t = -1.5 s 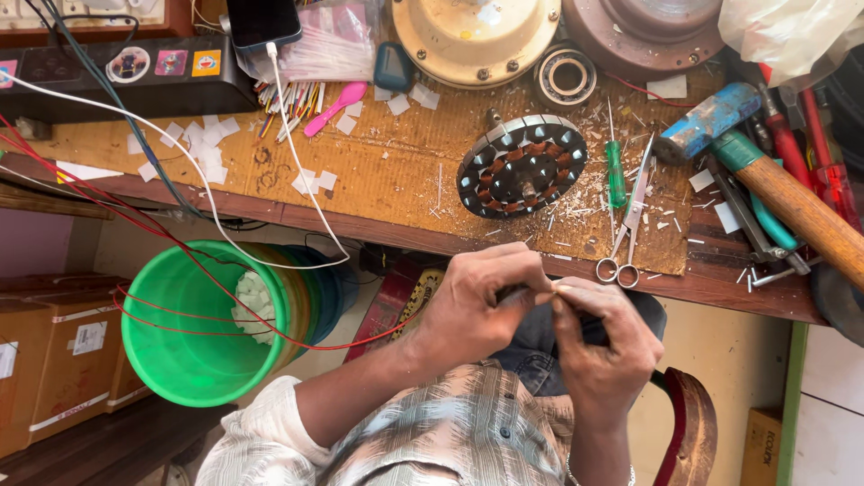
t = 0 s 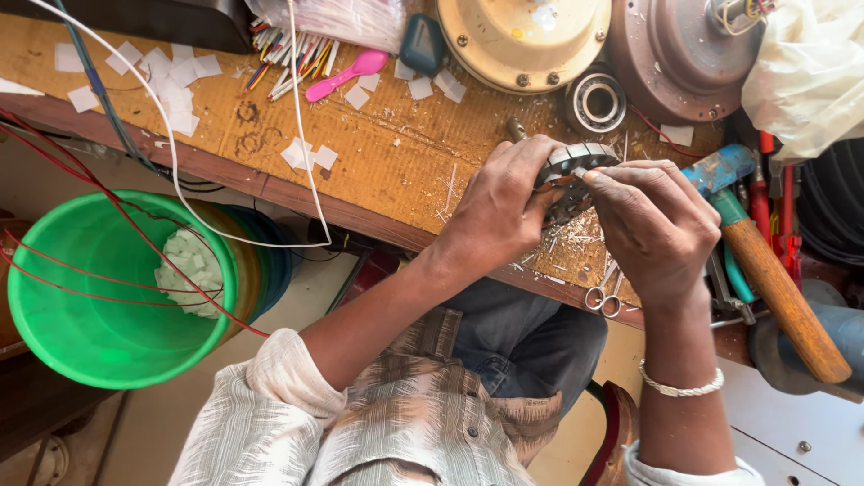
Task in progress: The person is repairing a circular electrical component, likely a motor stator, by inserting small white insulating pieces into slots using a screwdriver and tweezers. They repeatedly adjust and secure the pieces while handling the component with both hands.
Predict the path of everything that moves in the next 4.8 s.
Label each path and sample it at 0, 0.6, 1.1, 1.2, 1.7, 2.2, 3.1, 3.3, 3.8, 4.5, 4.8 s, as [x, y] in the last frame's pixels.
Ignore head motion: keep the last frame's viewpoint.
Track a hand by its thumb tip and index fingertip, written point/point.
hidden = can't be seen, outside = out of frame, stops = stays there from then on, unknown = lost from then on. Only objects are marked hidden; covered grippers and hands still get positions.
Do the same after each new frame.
round motor stator with shaft: [568, 181] [570, 184] [570, 182] [569, 180] [565, 183] [562, 188] [557, 246] [558, 257] [554, 264] [559, 265] [562, 259]
left hand: [551, 188]/[565, 154] [549, 190]/[558, 141] [550, 191]/[559, 146] [547, 189]/[559, 151] [548, 191]/[557, 158] [548, 193]/[553, 161] [551, 280]/[583, 226] [564, 285]/[577, 241] [556, 286]/[569, 254] [549, 283]/[566, 254] [553, 285]/[565, 243]
right hand: [592, 180]/[592, 171] [594, 167]/[603, 163] [594, 171]/[594, 169] [594, 176]/[592, 172] [588, 187]/[584, 175] [580, 191]/[576, 180] [578, 246]/[601, 215] [572, 260]/[608, 219] [568, 278]/[600, 239] [572, 279]/[609, 241] [582, 275]/[613, 241]

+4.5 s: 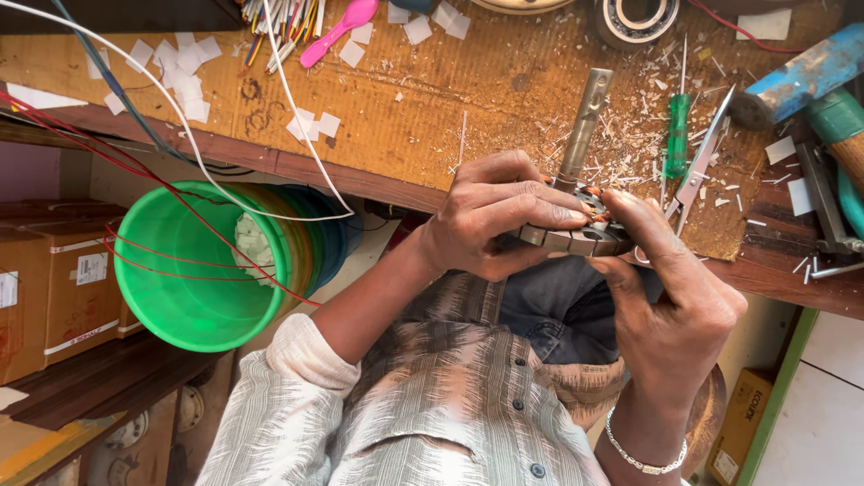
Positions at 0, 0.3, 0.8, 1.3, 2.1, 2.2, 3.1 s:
round motor stator with shaft: [570, 229] [573, 221] [577, 218] [573, 220] [567, 154] [567, 151] [590, 182]
left hand: [562, 250]/[576, 216] [566, 252]/[573, 202] [556, 248]/[582, 217] [565, 261]/[589, 203] [553, 181]/[559, 102] [546, 180]/[558, 108] [587, 216]/[607, 157]
right hand: [580, 246]/[628, 194] [595, 240]/[634, 193] [596, 247]/[621, 221] [598, 244]/[622, 222] [611, 190]/[645, 144] [616, 184]/[641, 147] [625, 178]/[636, 141]

